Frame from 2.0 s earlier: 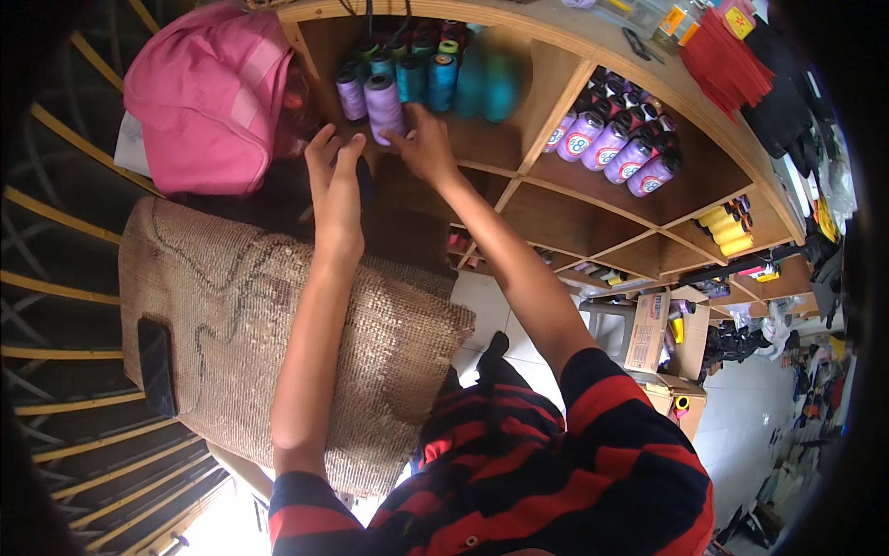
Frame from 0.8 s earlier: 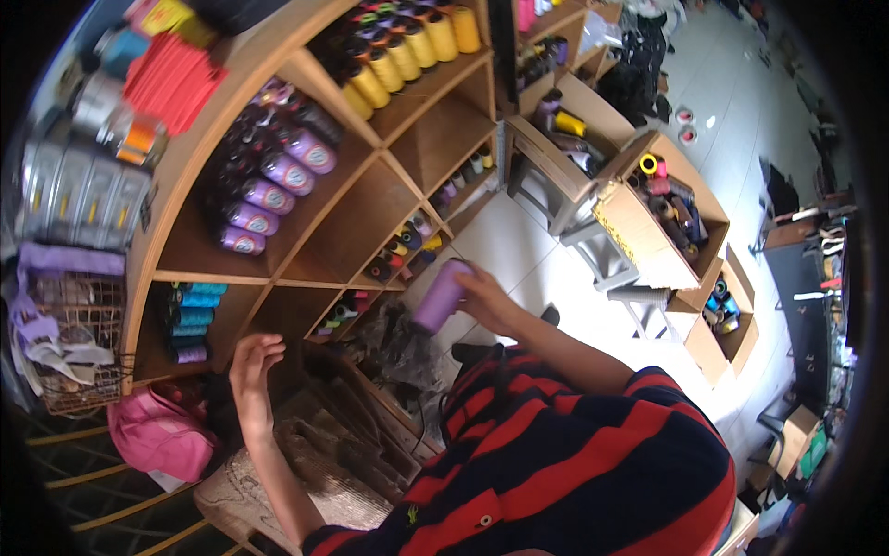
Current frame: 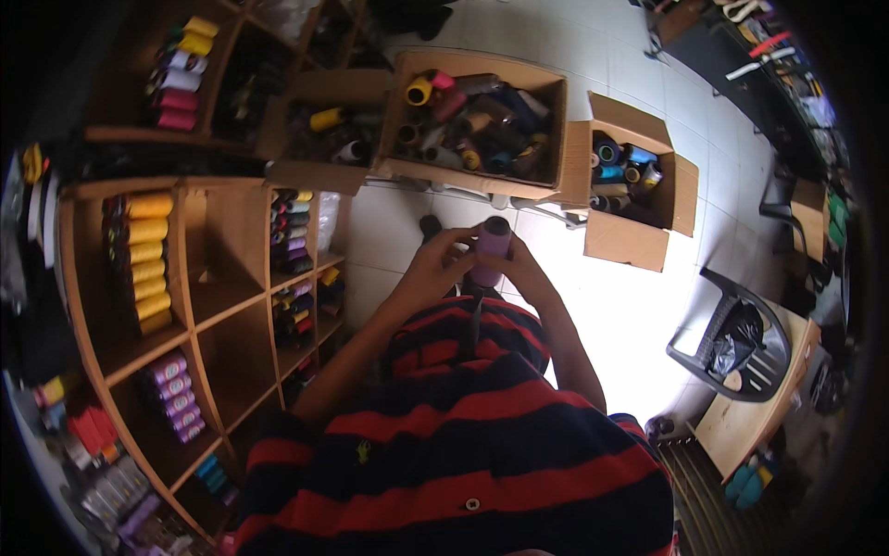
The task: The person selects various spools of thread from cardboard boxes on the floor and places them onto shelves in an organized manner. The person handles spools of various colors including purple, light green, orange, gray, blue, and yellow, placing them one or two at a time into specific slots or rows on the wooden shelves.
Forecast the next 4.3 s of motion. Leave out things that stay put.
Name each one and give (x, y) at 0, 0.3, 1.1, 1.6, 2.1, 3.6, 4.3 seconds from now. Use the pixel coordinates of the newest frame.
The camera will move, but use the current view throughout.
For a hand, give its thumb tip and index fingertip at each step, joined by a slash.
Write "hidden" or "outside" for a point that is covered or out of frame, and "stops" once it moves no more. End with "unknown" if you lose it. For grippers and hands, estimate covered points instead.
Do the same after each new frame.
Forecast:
purple thread spool: (490, 252) (517, 223) (501, 170) (502, 183) (512, 179) (554, 109) (538, 109)
left hand: (473, 259)/(474, 233) (478, 173)/(484, 168) (494, 180)/(502, 167) (499, 181)/(501, 180) (483, 174)/(483, 170) (463, 174)/(465, 172) (472, 185)/(479, 185)
right hand: (479, 258)/(481, 232) (508, 228)/(509, 219) (497, 177)/(501, 178) (499, 185)/(502, 188) (508, 185)/(512, 187) (541, 106)/(562, 115) (499, 150)/(504, 143)

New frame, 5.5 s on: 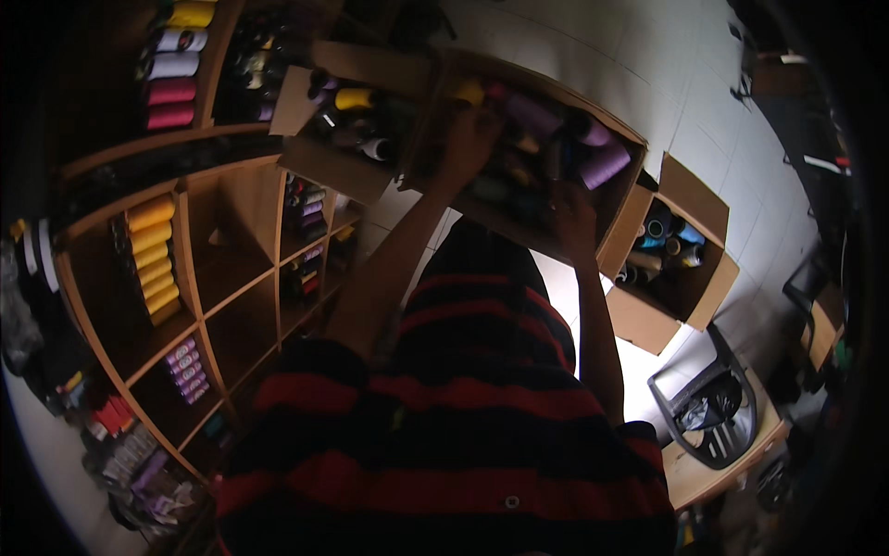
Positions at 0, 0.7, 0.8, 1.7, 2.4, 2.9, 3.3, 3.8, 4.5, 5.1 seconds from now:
purple thread spool: (604, 165) (604, 165) (604, 165) (604, 165) (604, 165) (604, 165) (610, 165) (588, 183) (594, 295) (569, 252)
purple thread spool: (532, 114) (532, 114) (532, 114) (532, 114) (532, 114) (532, 114) (532, 114) (535, 135) (539, 135) (362, 192)
purple thread spool: (590, 131) (590, 131) (590, 131) (590, 131) (590, 131) (590, 131) (590, 131) (590, 131) (580, 121) (399, 145)
light gray thread spool: hidden hidden hidden (334, 106) (302, 116) (328, 104) (372, 99) hidden hidden hidden
left hand: (500, 127)/(490, 118) (423, 139)/(424, 130) (427, 144)/(427, 136) (323, 122)/(320, 110) (297, 131)/(288, 125) (333, 118)/(332, 102) (464, 123)/(475, 106) (531, 150)/(541, 118) (541, 126)/(545, 117) (339, 180)/(355, 170)
right hand: (558, 194)/(560, 184) (537, 210)/(540, 206) (526, 215)/(531, 209) (493, 203)/(496, 199) (485, 201)/(490, 196) (495, 198)/(503, 192) (595, 164)/(624, 184) (574, 176)/(584, 185) (598, 282)/(573, 270) (486, 208)/(472, 196)

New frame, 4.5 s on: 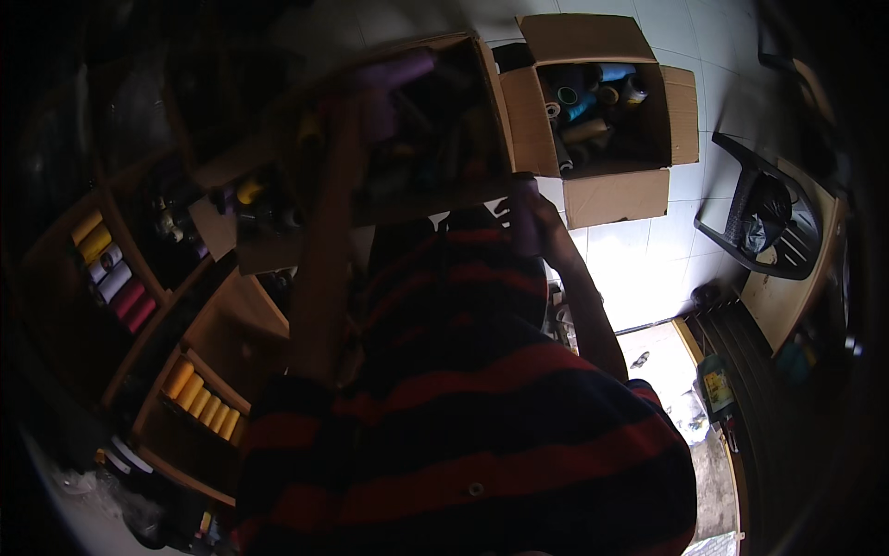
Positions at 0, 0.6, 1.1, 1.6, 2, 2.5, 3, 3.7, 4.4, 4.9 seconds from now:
purple thread spool: (525, 217) (478, 193) (441, 175) (363, 189) (424, 166) (408, 225) (336, 381) (353, 510) (341, 491) (344, 494)
purple thread spool: (375, 114) (287, 267) (297, 285) (290, 289) (294, 307) (331, 344) (360, 456) (402, 526) stops
purple thread spool: (403, 68) (289, 211) (297, 231) (294, 235) (292, 251) (327, 291) (331, 434) (375, 519) stops
left hand: (368, 108)/(372, 93) (265, 273)/(278, 251) (285, 290)/(299, 260) (279, 295)/(290, 264) (284, 314)/(288, 278) (320, 347)/(320, 316) (357, 455)/(343, 435) (409, 523)/(392, 516) stops
right hand: (531, 195)/(507, 197) (380, 210)/(371, 202) (437, 179)/(433, 154) (382, 197)/(392, 176) (414, 158)/(427, 134) (402, 210)/(401, 190) (316, 353)/(323, 350) (348, 498)/(338, 495) (345, 483)/(331, 484) (340, 476)/(335, 479)

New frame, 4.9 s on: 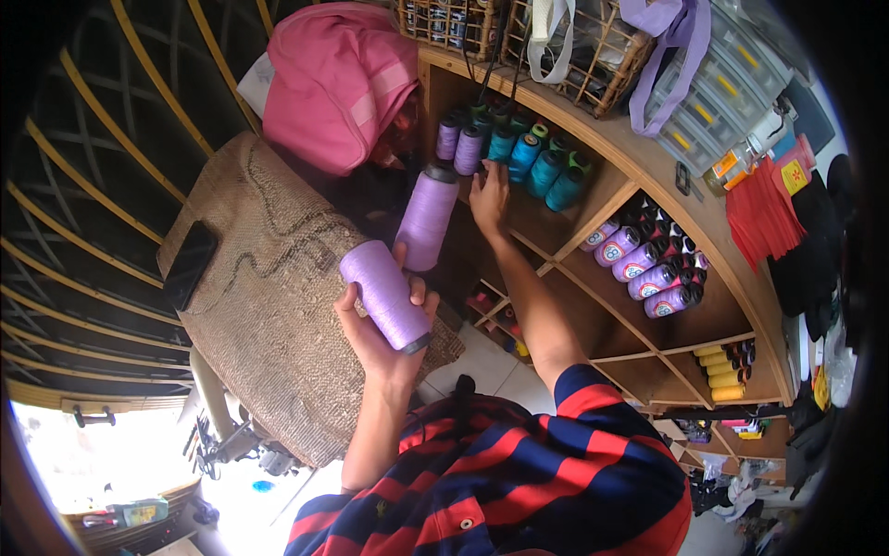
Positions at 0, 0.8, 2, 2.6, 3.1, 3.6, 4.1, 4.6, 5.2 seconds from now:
purple thread spool: (386, 296) (405, 300) (519, 259) (512, 174) (510, 174) (510, 174) (510, 174) (510, 174) hidden
purple thread spool: (426, 217) (510, 159) (487, 162) (487, 162) (487, 162) (487, 162) (487, 162) (487, 162) hidden
left hand: (347, 285)/(387, 252) (375, 286)/(418, 251) (484, 250)/(486, 251) (489, 284)/(495, 279) (493, 310)/(507, 314) (556, 439)/(574, 426) outside unknown
right hand: (477, 173)/(485, 162) (493, 178)/(516, 166) (516, 288)/(528, 241) (499, 180)/(524, 169) (504, 202)/(520, 193) (558, 386)/(558, 381) (581, 527)/(583, 521) outside outside

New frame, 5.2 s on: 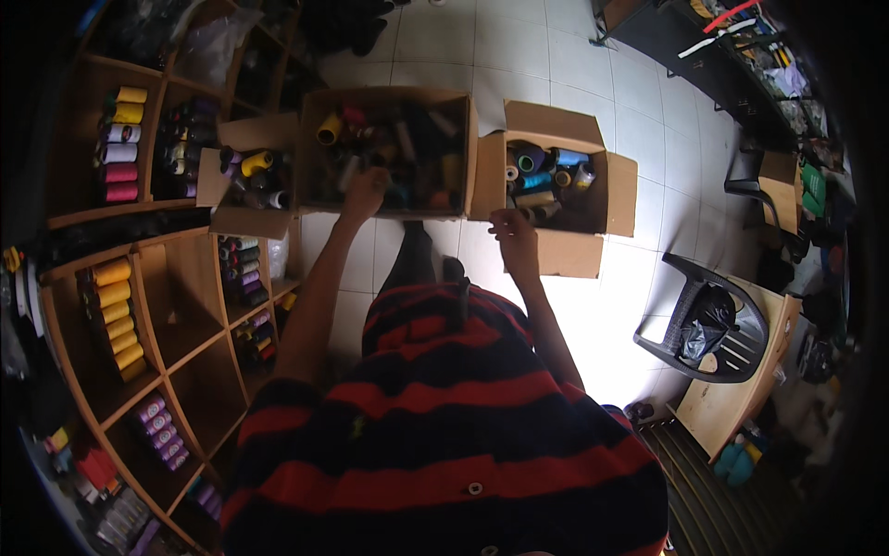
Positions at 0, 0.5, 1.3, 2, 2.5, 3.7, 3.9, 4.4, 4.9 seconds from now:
light green thread spool: hidden hidden (410, 214) (410, 214) (410, 214) (410, 214) (410, 214) (412, 207) (381, 1)
left hand: (380, 184)/(385, 171) (386, 211)/(391, 178) (380, 190)/(371, 167) (386, 166)/(381, 141) (383, 189)/(372, 180) (406, 225)/(409, 204) (405, 224)/(408, 200) (401, 211)/(402, 193) (381, 9)/outside
right hand: (495, 218)/(494, 216) (410, 208)/(401, 198) (427, 208)/(425, 183) (429, 202)/(427, 177) (406, 197)/(395, 178) (431, 213)/(454, 186) (433, 213)/(455, 188) (432, 205)/(447, 184) (424, 195)/(431, 189)

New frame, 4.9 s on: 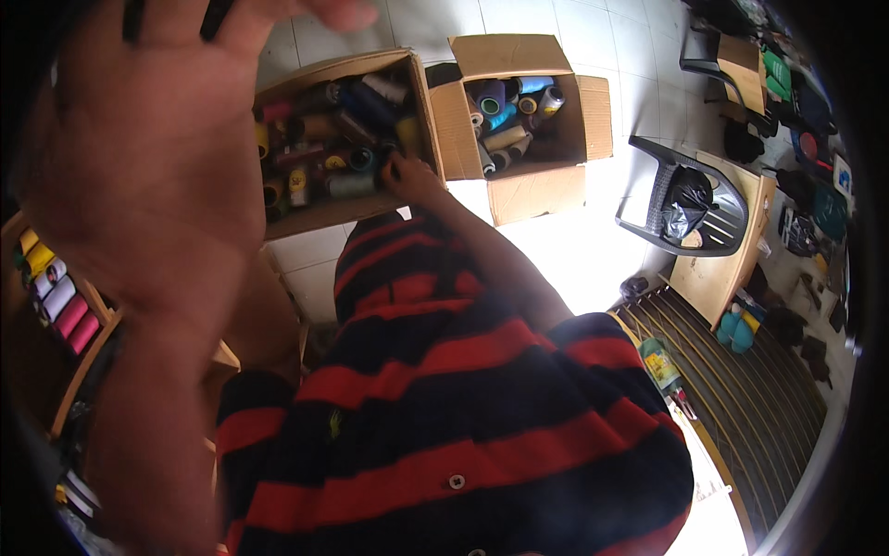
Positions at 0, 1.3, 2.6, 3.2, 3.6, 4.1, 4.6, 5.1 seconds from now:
light green thread spool: (350, 183) (346, 166) (367, 236) (367, 441) (386, 481) (347, 504) (339, 538) (320, 525)
orange thread spool: hidden (502, 168) (464, 209) (376, 396) (367, 462) (326, 475) (312, 513) (313, 521)
left hand: (351, 188)/outside (357, 173)/(337, 155) (320, 245)/(356, 211) (347, 457)/(348, 433) (378, 494)/(365, 482) (347, 517)/(330, 504) (346, 555)/(328, 540) (317, 539)/(313, 526)
right hand: (383, 171)/(387, 160) (500, 188)/(508, 151) (481, 176)/(444, 185) (337, 390)/(353, 406) (338, 471)/(354, 467) (294, 480)/(318, 480) (287, 521)/(312, 516) (312, 528)/(302, 523)

